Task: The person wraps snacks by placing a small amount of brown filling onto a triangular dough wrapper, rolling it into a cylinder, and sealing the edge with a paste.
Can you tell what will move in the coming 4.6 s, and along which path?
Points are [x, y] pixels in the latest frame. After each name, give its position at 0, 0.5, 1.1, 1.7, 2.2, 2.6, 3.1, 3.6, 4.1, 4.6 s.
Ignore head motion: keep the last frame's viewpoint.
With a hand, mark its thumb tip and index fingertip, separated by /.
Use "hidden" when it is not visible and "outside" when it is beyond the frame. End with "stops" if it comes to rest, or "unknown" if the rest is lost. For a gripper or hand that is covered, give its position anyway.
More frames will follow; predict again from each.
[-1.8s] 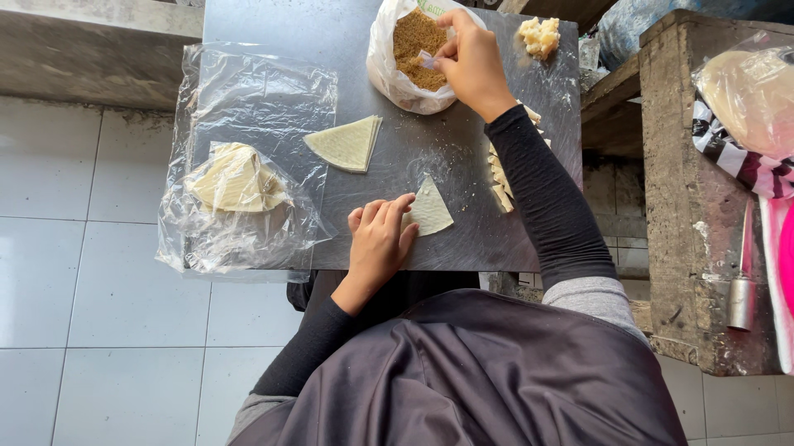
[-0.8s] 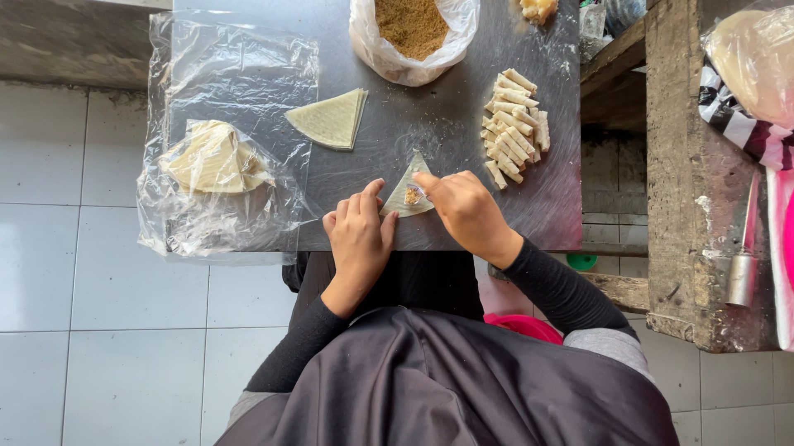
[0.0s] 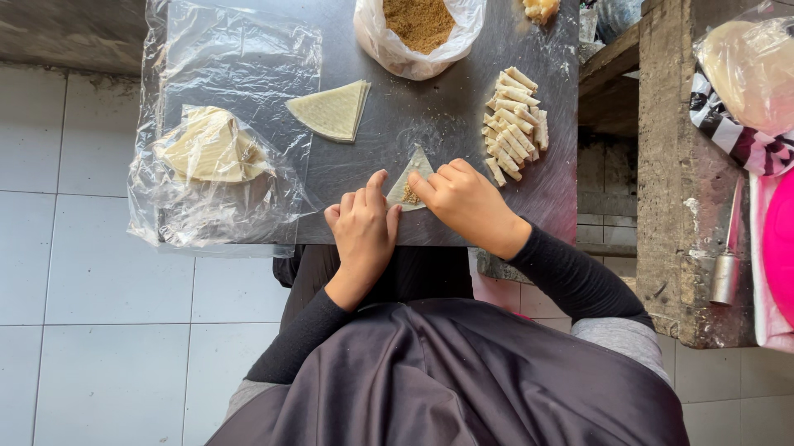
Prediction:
small white plastic scoop: [438, 83] [450, 13] [424, 36] stops
triangular dough wrapper: [412, 183] [416, 184] [422, 181] [419, 187] [416, 195] [415, 205] [427, 206] [440, 192] [434, 188] [435, 185]
left hand: [397, 208]/[382, 172] [405, 206]/[389, 170] [406, 202]/[409, 172] [411, 211]/[412, 184] [416, 213]/[413, 185] [416, 223]/[411, 188] [419, 218]/[420, 192] [433, 200]/[430, 166] [428, 192]/[424, 155] [429, 189]/[419, 161]
right hand: [430, 195]/[415, 173] [457, 25]/[465, 2] [447, 167]/[456, 143] [430, 202]/[441, 181] [424, 209]/[434, 190] [425, 218]/[427, 197] [436, 219]/[436, 187] [439, 196]/[451, 160] [434, 196]/[437, 158] [436, 191]/[447, 151]

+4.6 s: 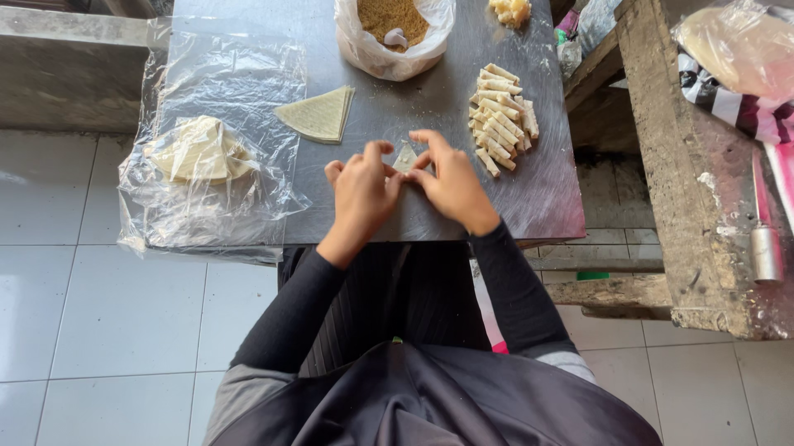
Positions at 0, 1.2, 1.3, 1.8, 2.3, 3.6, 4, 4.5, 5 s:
triangular dough wrapper: [404, 164] [401, 160] [402, 158] [401, 183] [401, 177] [496, 283] [511, 276] [486, 197] [473, 169]
left hand: [402, 174]/[388, 146] [392, 171]/[392, 150] [391, 167]/[393, 147] [399, 181]/[386, 155] [400, 174]/[379, 142] [481, 301]/[464, 253] [490, 285]/[471, 238] [471, 207]/[441, 162] [453, 172]/[446, 161]
right hand: [409, 174]/[414, 132] [407, 172]/[413, 130] [405, 169]/[409, 134] [407, 180]/[420, 143] [406, 170]/[429, 131] [531, 333]/[537, 323] [543, 293]/[520, 289] [524, 212]/[501, 195] [498, 179]/[483, 167]

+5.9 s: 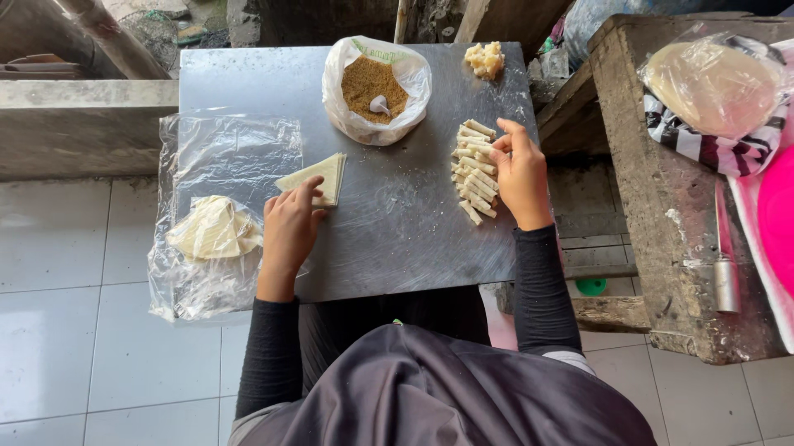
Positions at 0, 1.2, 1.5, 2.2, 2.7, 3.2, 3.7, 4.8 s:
small white plastic scoop: [380, 105] [380, 105] [380, 105] [380, 105] [380, 105] [380, 105] [380, 105] [393, 90]
triangular dough wrapper: [318, 178] [397, 228] [393, 229] [397, 230] stops
left hand: [320, 208]/[317, 178] [386, 244]/[370, 219] [381, 247]/[368, 221] [382, 249]/[370, 221] [383, 250]/[376, 226] [381, 250]/[375, 226] stops
right hand: [491, 149]/[499, 122] [455, 209]/[427, 186] [422, 222]/[389, 204] [418, 222]/[387, 205] [418, 204]/[390, 190] [410, 213]/[384, 204] [413, 204]/[388, 196] [394, 80]/[385, 72]

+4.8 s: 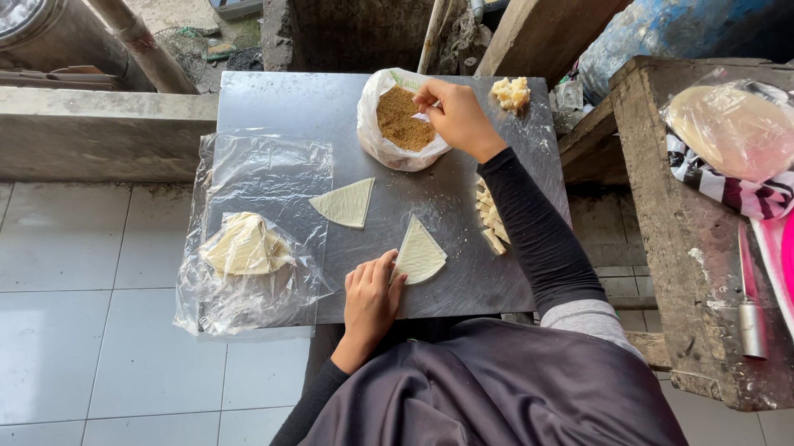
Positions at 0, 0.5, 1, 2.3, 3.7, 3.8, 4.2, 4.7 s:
small white plastic scoop: [423, 115] [425, 117] [427, 119] [414, 125] [425, 126] [437, 136] [434, 249] [420, 265]
right hand: [425, 106]/[418, 98] [424, 107]/[423, 108] [430, 111]/[420, 98] [426, 125]/[426, 109] [438, 128]/[442, 114] [452, 143]/[460, 128] [448, 251]/[453, 237] [442, 272]/[427, 257]

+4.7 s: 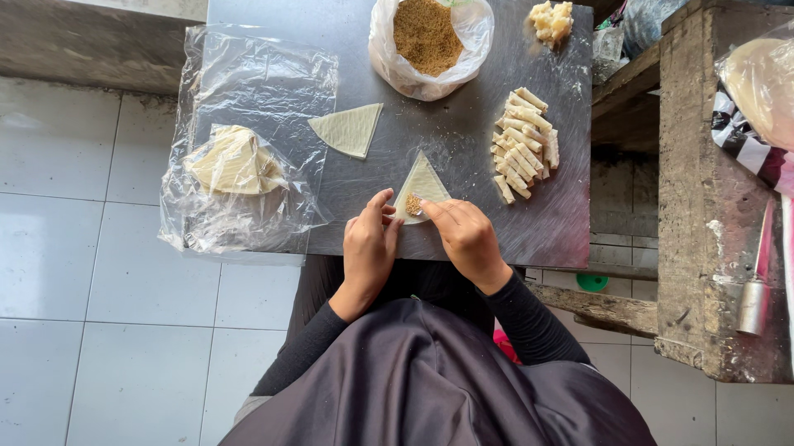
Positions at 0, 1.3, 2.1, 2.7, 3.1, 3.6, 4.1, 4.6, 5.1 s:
small white plastic scoop: [418, 207] [460, 57] [430, 61] stops
triangular dough wrapper: [421, 191] [424, 193] [429, 190] [428, 188] [429, 185] [426, 185] [428, 182] [426, 176] [425, 176]
left hand: [398, 221]/[387, 192] [415, 215]/[407, 188] [418, 215]/[417, 186] [422, 226]/[426, 193] [424, 220]/[428, 190] [418, 212]/[431, 186] [424, 205]/[426, 175] [419, 190]/[418, 154] [422, 197]/[426, 174]
right hand: [440, 216]/[426, 198] [477, 49]/[475, 24] [445, 211]/[461, 186] [438, 207]/[449, 186] [435, 208]/[438, 186] [432, 223]/[444, 182] [434, 204]/[437, 163] [430, 192]/[429, 149] [430, 195]/[437, 157]

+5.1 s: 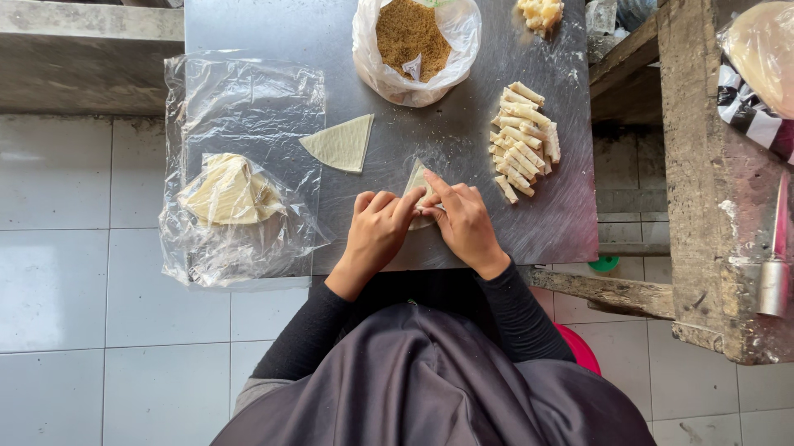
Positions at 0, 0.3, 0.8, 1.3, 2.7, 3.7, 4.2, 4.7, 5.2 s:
small white plastic scoop: [413, 67] [413, 67] [413, 67] [413, 67] [413, 67] [413, 67] [413, 67] [402, 61] [391, 55]
left hand: [417, 211]/[419, 188] [413, 205]/[399, 177] [406, 202]/[407, 181] [405, 201]/[407, 175] [409, 197]/[408, 180] [409, 190]/[400, 168] [396, 223]/[382, 197] stops
right hand: [425, 208]/[428, 170] [422, 205]/[428, 159] [423, 202]/[418, 172] [422, 201]/[417, 170] [425, 197]/[427, 163] [436, 183]/[440, 153] [503, 113]/[514, 77] [414, 68]/[407, 40] [402, 48]/[390, 34]

